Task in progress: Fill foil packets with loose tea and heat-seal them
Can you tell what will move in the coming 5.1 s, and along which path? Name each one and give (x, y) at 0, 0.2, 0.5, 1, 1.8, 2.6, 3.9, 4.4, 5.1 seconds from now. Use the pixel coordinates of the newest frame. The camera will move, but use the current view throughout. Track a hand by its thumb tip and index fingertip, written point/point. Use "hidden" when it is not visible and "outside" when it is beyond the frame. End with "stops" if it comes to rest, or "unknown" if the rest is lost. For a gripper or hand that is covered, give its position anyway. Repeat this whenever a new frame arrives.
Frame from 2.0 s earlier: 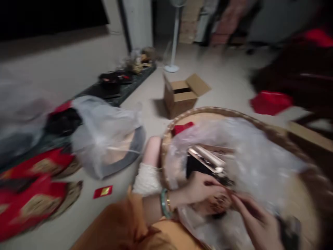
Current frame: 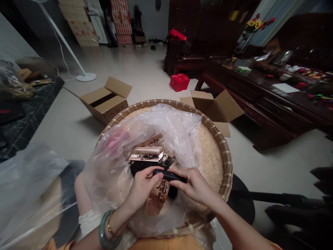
black handheld heat sealer: (173, 176) (174, 175) (183, 164) (174, 162) (171, 152) (187, 158) (198, 168) stops
copper foil packet: (158, 194) (159, 193) (159, 186) (159, 175) (154, 177) (157, 177) (208, 150) stops
left hand: (163, 173)/(164, 169) (167, 183)/(167, 173) (167, 188)/(166, 181) (154, 184)/(155, 161) (157, 158)/(154, 140) (160, 158)/(161, 157) (146, 154)/(149, 149) (144, 153)/(146, 152) (148, 154)/(148, 153)
right hand: (170, 183)/(165, 174) (171, 182)/(166, 172) (180, 173)/(175, 161) (172, 170)/(167, 160) (170, 161)/(164, 151) (186, 164)/(186, 151) (172, 184)/(166, 183) (162, 160)/(160, 146) (159, 150)/(160, 137)

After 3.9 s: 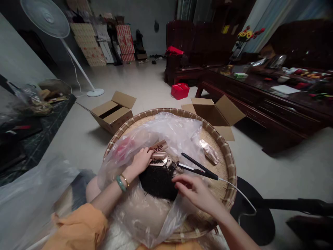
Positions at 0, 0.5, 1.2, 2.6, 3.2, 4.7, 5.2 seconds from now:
copper foil packet: (158, 156) (155, 159) (156, 160) (161, 156) (159, 173) (154, 170) (140, 166)
left hand: (151, 159)/(154, 155) (149, 159)/(151, 157) (153, 158)/(153, 158) (158, 157)/(162, 155) (164, 161)/(163, 165) (151, 177)/(154, 163) (142, 171)/(141, 157)
right hand: (176, 185)/(171, 186) (166, 164)/(164, 151) (163, 155)/(163, 143) (164, 158)/(159, 158) (156, 179)/(153, 182) (175, 159)/(159, 167) (152, 198)/(141, 177)

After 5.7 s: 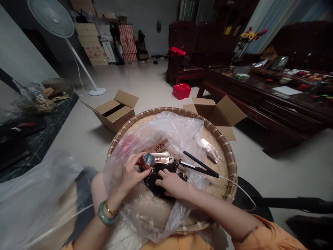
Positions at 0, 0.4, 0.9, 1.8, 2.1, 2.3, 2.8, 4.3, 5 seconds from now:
copper foil packet: (147, 162) (151, 164) (155, 167) (156, 168) (154, 169) (153, 169) (157, 167) (162, 176) (165, 177)
left hand: (149, 166)/(147, 154) (152, 169)/(153, 156) (160, 168)/(159, 156) (159, 170)/(159, 159) (158, 170)/(157, 158) (157, 171)/(157, 159) (160, 169)/(159, 156) unknown
right hand: (165, 194)/(158, 185) (167, 175)/(165, 165) (164, 166)/(157, 156) (171, 196)/(163, 183) (173, 190)/(168, 186) (175, 186)/(169, 187) (168, 158)/(164, 149) (165, 181)/(165, 179) (168, 173)/(165, 172)

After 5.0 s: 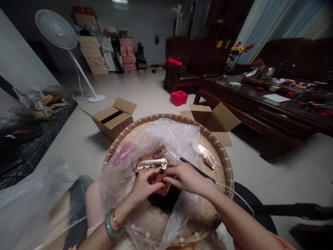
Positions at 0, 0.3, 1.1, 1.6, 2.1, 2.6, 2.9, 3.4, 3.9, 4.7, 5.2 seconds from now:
black handheld heat sealer: (199, 172) (199, 172) (197, 172) (194, 172) (174, 171) (170, 172) (170, 173) (170, 175) (171, 171) (184, 167) (204, 184)
copper foil packet: (161, 184) (163, 189) (154, 183) (155, 184) (159, 188) (162, 191) (161, 193) (161, 197) (162, 191) (156, 187) (167, 191)
left hand: (164, 183)/(163, 175) (166, 176)/(163, 173) (161, 174)/(160, 171) (162, 174)/(161, 172) (168, 180)/(167, 176) (163, 174)/(164, 168) (161, 170)/(163, 168) (172, 190)/(169, 184) (165, 175)/(167, 172) (162, 168)/(162, 166) (166, 170)/(170, 176)
right hand: (164, 180)/(162, 178) (166, 171)/(166, 172) (185, 174)/(185, 160) (198, 175)/(189, 160) (175, 181)/(168, 168) (171, 178)/(166, 173) (170, 178)/(165, 174) (171, 182)/(166, 173) (171, 176)/(165, 171) (183, 173)/(180, 166) (169, 174)/(173, 179)

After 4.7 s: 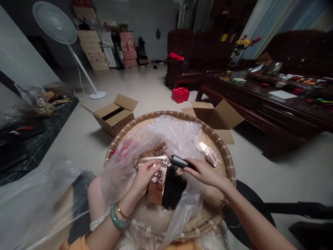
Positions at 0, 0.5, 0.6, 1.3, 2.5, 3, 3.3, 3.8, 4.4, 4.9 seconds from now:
black handheld heat sealer: (185, 165) (205, 183) stops
copper foil packet: (157, 185) (167, 188) (170, 183) (209, 143) stops
copper foil packet: hidden (153, 162) (153, 162) (159, 163) (159, 173) (159, 182) (157, 180) (161, 168) (165, 175) (167, 177)
left hand: (163, 166)/(163, 163) (167, 167)/(171, 173) (162, 164)/(167, 166) (152, 165)/(152, 164) (159, 162)/(156, 163) (163, 164)/(164, 161) (164, 166)/(165, 165) (163, 164)/(163, 161) (162, 182)/(164, 167) (164, 181)/(166, 167)
right hand: (184, 170)/(180, 163) (170, 171)/(174, 177) (178, 166)/(182, 173) (172, 167)/(168, 164) (168, 158)/(166, 154) (165, 167)/(170, 173) (166, 170)/(167, 175) (166, 173)/(162, 176) (169, 171)/(164, 176) (171, 165)/(160, 175)

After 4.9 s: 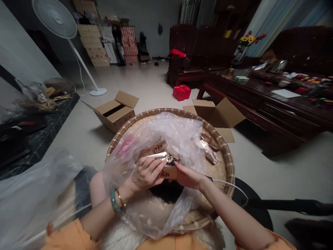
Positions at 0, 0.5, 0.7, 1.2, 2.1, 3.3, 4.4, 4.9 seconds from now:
copper foil packet: (168, 172) (164, 171) (152, 162) (148, 159) (148, 161) (155, 166) (155, 166) (157, 174)
left hand: (165, 176)/(166, 163) (161, 176)/(165, 166) (153, 168)/(152, 158) (151, 164)/(146, 155) (152, 167)/(149, 157) (159, 167)/(154, 158) (158, 169)/(157, 158) (161, 172)/(159, 157)
right hand: (172, 161)/(161, 171) (170, 156)/(157, 171) (174, 161)/(164, 163) (153, 201)/(144, 184) (161, 177)/(161, 172) (166, 155)/(159, 153) (164, 163)/(160, 161) (162, 168)/(163, 170)

